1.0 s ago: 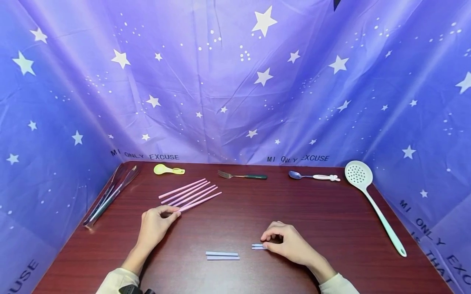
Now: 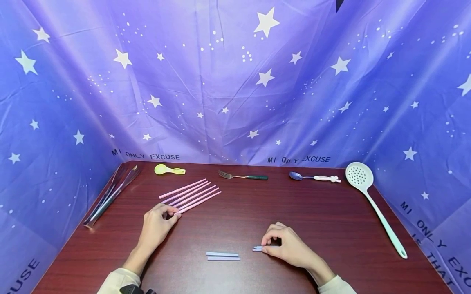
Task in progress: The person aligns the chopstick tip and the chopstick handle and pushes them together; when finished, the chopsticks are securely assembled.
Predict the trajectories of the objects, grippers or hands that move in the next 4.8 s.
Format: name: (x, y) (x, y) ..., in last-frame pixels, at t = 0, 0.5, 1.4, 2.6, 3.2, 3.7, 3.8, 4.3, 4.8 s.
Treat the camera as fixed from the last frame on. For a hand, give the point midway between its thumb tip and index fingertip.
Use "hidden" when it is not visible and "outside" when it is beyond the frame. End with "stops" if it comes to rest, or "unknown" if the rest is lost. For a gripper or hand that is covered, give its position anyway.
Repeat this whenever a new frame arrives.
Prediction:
blue chopstick handle: (223, 254) (223, 254) (223, 254) (222, 254) (223, 239) (229, 226) stops
blue chopstick tip: (267, 247) (267, 247) (268, 246) (269, 244) (268, 240) (267, 228) (267, 227) (264, 229) (262, 229)
left hand: (180, 215) (181, 215) (209, 232) (226, 257) (227, 241) (233, 229) stops
right hand: (265, 250) (266, 251) (266, 249) (267, 248) (266, 243) (266, 230) (265, 229) (262, 231) (261, 232)

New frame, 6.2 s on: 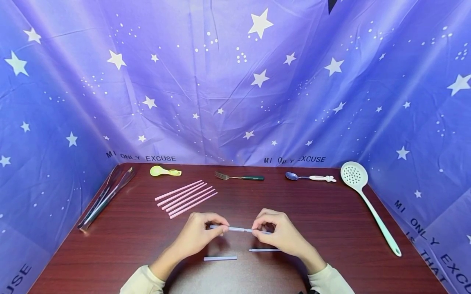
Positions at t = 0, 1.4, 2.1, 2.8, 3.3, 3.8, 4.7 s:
blue chopstick handle: (227, 228) (228, 229) (228, 229) (227, 229) (224, 230) (207, 223) (190, 214)
blue chopstick tip: (258, 232) (257, 228) (256, 229) (256, 228) (255, 228) (237, 217) (213, 201)
left hand: (232, 229) (234, 232) (234, 231) (223, 232) (220, 233) (201, 228) (183, 221)
right hand: (256, 234) (254, 231) (252, 232) (253, 232) (252, 231) (265, 221) (264, 252)

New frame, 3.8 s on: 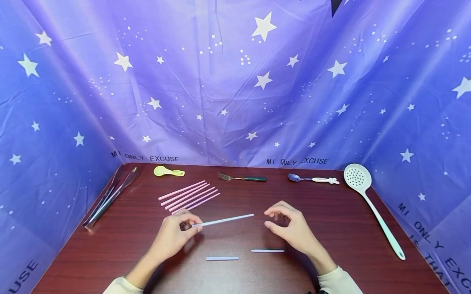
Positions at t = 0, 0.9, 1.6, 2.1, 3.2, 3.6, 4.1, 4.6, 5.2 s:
blue chopstick handle: (210, 223) (193, 214) stops
blue chopstick tip: (240, 217) (216, 201) stops
blue chopstick handle: (222, 258) (222, 258) (222, 258) (222, 258) (223, 258) (223, 254) (221, 222) (228, 214) (228, 214)
blue chopstick tip: (268, 251) (268, 251) (268, 250) (267, 250) (268, 250) (269, 245) (269, 225) (263, 215) (263, 215)
left hand: (204, 228) (186, 221) (185, 220) (191, 220) (229, 262) (229, 256) (226, 225) (233, 216) (233, 217)
right hand: (267, 222) (266, 252) (265, 254) (266, 254) (266, 254) (268, 248) (268, 228) (262, 216) (261, 217)

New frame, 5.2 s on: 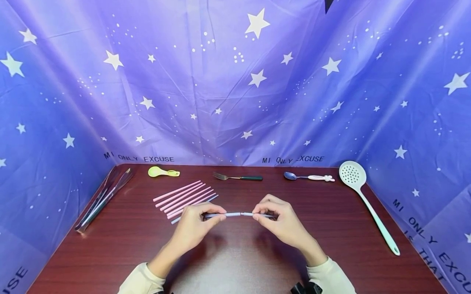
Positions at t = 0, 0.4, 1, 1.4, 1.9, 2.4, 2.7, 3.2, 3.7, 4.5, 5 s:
blue chopstick handle: (224, 215) (224, 215) (224, 217) (225, 219) (225, 218) (226, 218) (227, 219) (227, 220) (223, 221) (196, 221) (191, 216)
blue chopstick tip: (258, 215) (258, 216) (257, 215) (257, 216) (255, 217) (254, 218) (254, 218) (255, 219) (255, 219) (226, 211) (214, 203)
left hand: (229, 217) (229, 218) (230, 219) (232, 221) (231, 221) (231, 221) (232, 222) (233, 223) (218, 226) (188, 229) (182, 225)
right hand: (257, 217) (256, 218) (253, 219) (253, 220) (251, 221) (249, 221) (249, 221) (248, 223) (251, 223) (233, 210) (224, 200)

